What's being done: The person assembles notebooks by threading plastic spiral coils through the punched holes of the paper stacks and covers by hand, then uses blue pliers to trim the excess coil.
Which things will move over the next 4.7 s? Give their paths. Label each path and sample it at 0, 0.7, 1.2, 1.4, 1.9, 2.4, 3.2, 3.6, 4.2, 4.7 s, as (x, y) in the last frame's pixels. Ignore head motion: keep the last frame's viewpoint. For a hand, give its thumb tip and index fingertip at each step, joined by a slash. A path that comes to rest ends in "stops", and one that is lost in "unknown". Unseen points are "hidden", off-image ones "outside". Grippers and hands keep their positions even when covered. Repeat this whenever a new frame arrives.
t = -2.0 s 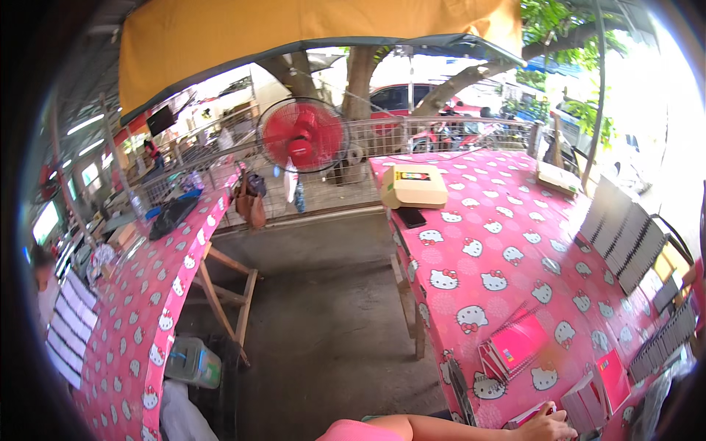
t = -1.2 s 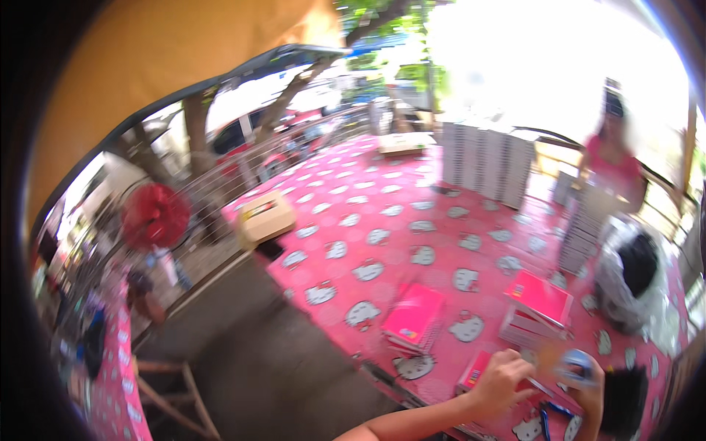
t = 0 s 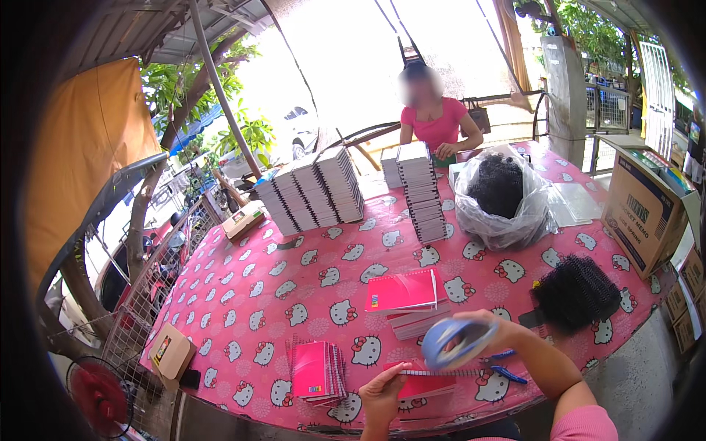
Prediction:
blue slide sandal: (458, 342) (486, 311) stops
pink notebook: (425, 381) (419, 376) (416, 378) (412, 381) (406, 393) (310, 371) (314, 365) stops
pink notebook: hidden hidden hidden hidden (403, 371) (403, 371) (412, 366) (416, 370) stops
left hand: (402, 378)/(400, 363) (412, 372)/(409, 362) (411, 377)/(407, 366) (408, 383)/(405, 374) (401, 398)/(386, 391) (291, 339)/(298, 333) (426, 371)/(425, 363) (429, 370)/(426, 362) (433, 367)/(426, 361) (435, 366)/(427, 359)
right hand: (455, 352)/(448, 331) (427, 393)/(434, 368) (415, 379)/(411, 364) (415, 385)/(412, 373) (409, 396)/(401, 383) (450, 352)/(462, 332) (472, 346)/(471, 340) (525, 309)/(528, 300) (444, 358)/(444, 353) (442, 369)/(442, 363)

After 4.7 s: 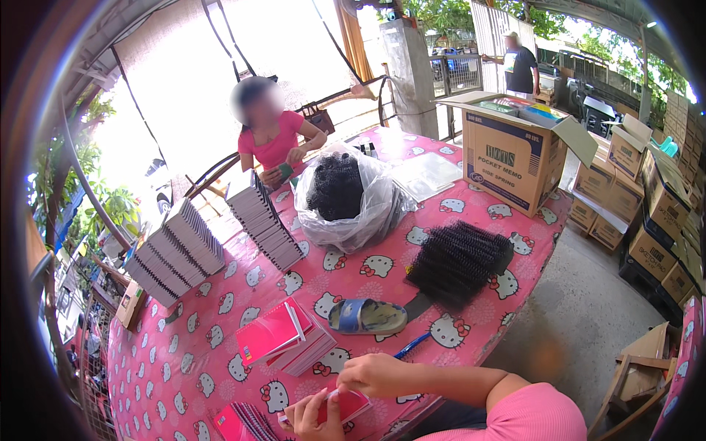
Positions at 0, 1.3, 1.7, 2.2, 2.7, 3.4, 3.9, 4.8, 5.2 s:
blue slide sandal: (367, 318) (367, 318) (358, 315) (405, 302) (375, 358) (332, 368) (361, 311) stops
blue-handled pliers: (409, 351) (409, 351) (409, 351) (409, 351) (409, 351) (409, 351) (409, 351) (339, 421) (373, 364)
pink notebook: (318, 405) (322, 411) (322, 410) (336, 404) (329, 406) (337, 408) (316, 397) (325, 399) (272, 415)
black spiral coil: (342, 390) (348, 396) (375, 383) (390, 379) (372, 388) (367, 389) (333, 384) (348, 390) (249, 403)
left hand: (334, 394)/(322, 391) (343, 400)/(330, 395) (344, 402)/(329, 396) (353, 398)/(337, 394) (349, 398)/(330, 390) (317, 410)/(307, 402) (329, 417)/(314, 417) (343, 419)/(334, 417) outside
right hand: (345, 393)/(343, 387) (342, 396)/(343, 389) (368, 329)/(369, 307) (378, 339)/(368, 314) (367, 368)/(347, 343) (345, 364)/(322, 344) (388, 329)/(385, 303) (380, 422)/(369, 410) (399, 372)/(397, 352)

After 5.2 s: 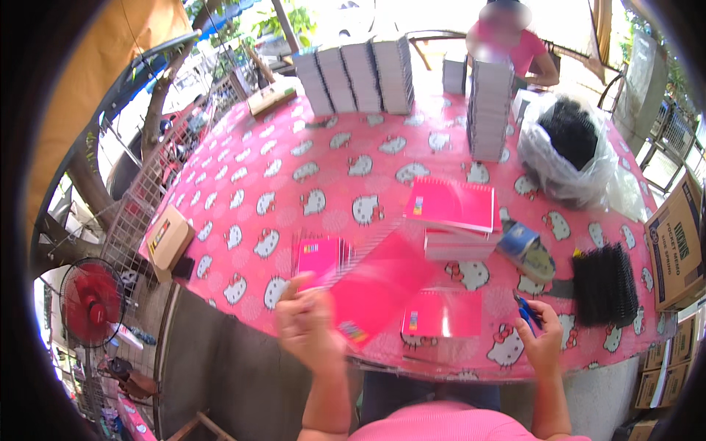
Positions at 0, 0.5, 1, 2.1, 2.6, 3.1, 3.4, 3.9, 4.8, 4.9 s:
blue-handled pliers: (527, 313) (566, 322) stops
pink notebook: (378, 287) (306, 274) stops
black spiral coil: (359, 256) (326, 275) stops
black spiral coil: hidden hidden hidden hidden hidden (527, 314) (504, 314) (496, 318) (485, 318) (482, 318)
left hand: (324, 298)/(317, 308) (270, 297)/(256, 295) (433, 320)/(412, 283) (463, 316)/(464, 308) (459, 318)/(463, 309) (469, 315)/(464, 305) (469, 315)/(465, 306) (468, 318)/(467, 305) (459, 319)/(456, 308) (458, 318)/(454, 306)
right hand: (509, 331)/(520, 312) (461, 305)/(472, 296) (451, 315)/(463, 306) (571, 284)/(613, 259) (588, 274)/(600, 274) (513, 305)/(515, 293) (497, 315)/(495, 302) (493, 323)/(487, 307) (468, 319)/(478, 307) (466, 320)/(473, 306)

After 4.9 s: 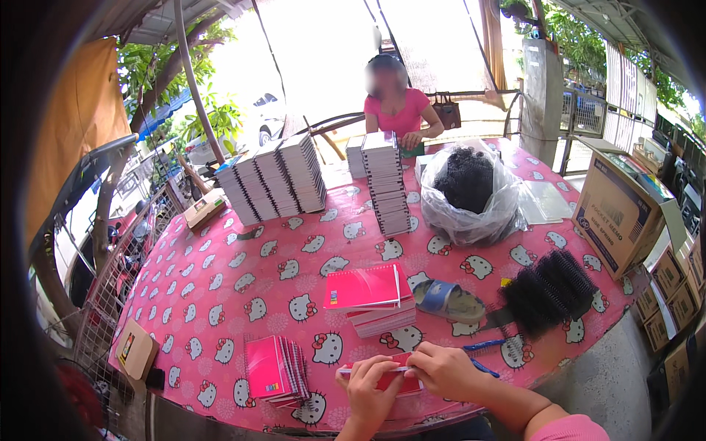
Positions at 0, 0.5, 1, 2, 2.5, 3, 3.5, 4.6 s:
blue slide sandal: (449, 301) (447, 293) (497, 291) (436, 336) (449, 318) (445, 318) (446, 324) (446, 324)
pink notebook: (381, 374) (379, 380) (386, 376) (391, 372) (401, 363) (402, 362) (389, 379) (385, 381)
black spiral coil: (422, 368) (439, 373) (447, 371) (453, 358) (456, 352) (419, 349) (417, 368) (413, 394)
left hand: (403, 374)/(394, 366) (401, 380)/(390, 364) (405, 377)/(395, 368) (393, 372)/(378, 364) (391, 364)/(375, 354) (400, 363)/(387, 355) (392, 382)/(382, 377) (392, 406)/(390, 411)
right hand: (408, 374)/(412, 361) (467, 311)/(473, 295) (484, 317)/(480, 301) (437, 342)/(431, 327) (436, 340)/(430, 325) (466, 315)/(466, 296) (416, 375)/(412, 362) (423, 394)/(414, 387)

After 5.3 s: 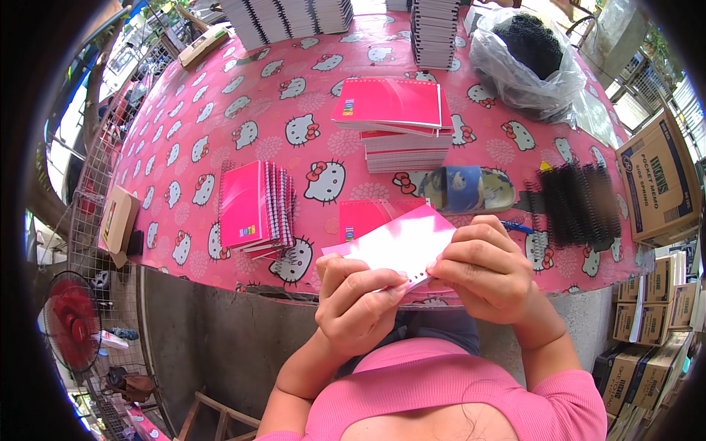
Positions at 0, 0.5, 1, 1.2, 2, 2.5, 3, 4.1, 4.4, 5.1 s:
pink notebook: (395, 247) (400, 257) (390, 233) (402, 227) (398, 229) (395, 227) (404, 225) (404, 223) (402, 228) (404, 232)
black spiral coil: (430, 271) (431, 253) (416, 227) (441, 215) (421, 221) (426, 219) (433, 218) (428, 219) (422, 225) (422, 228)
left hand: (397, 281)/(396, 294) (397, 266)/(391, 254) (397, 232)/(376, 209) (403, 231)/(388, 213) (401, 226)/(387, 215) (403, 228)/(390, 214) (409, 225)/(396, 211) (410, 229)/(404, 210) (411, 232)/(405, 213) (413, 235)/(394, 203)
right hand: (440, 279)/(438, 266) (438, 258)/(435, 243) (421, 233)/(417, 222) (426, 222)/(425, 210) (421, 227)/(418, 215) (425, 224)/(418, 213) (434, 223)/(427, 211) (432, 226)/(429, 217) (431, 231)/(434, 225) (418, 257)/(440, 234)

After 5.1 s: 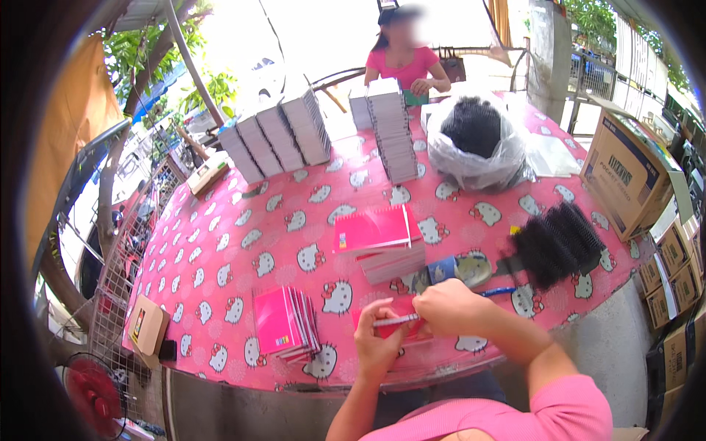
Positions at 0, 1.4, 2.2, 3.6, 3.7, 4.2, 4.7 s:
pink notebook: (402, 323) (387, 330) (331, 351) (266, 329) (261, 327) (255, 327) (253, 318)
black spiral coil: (415, 316) (386, 323) (325, 351) (280, 318) (274, 314) (275, 324) (275, 317)
left hand: (410, 323)/(389, 303) (378, 324)/(371, 312) (381, 339)/(377, 327) outside unknown
right hand: (416, 339)/(431, 317) (398, 344)/(403, 318) (385, 338)/(381, 326) (300, 311)/(301, 291) (299, 306)/(301, 288) (293, 318)/(302, 307) (432, 302)/(445, 303)

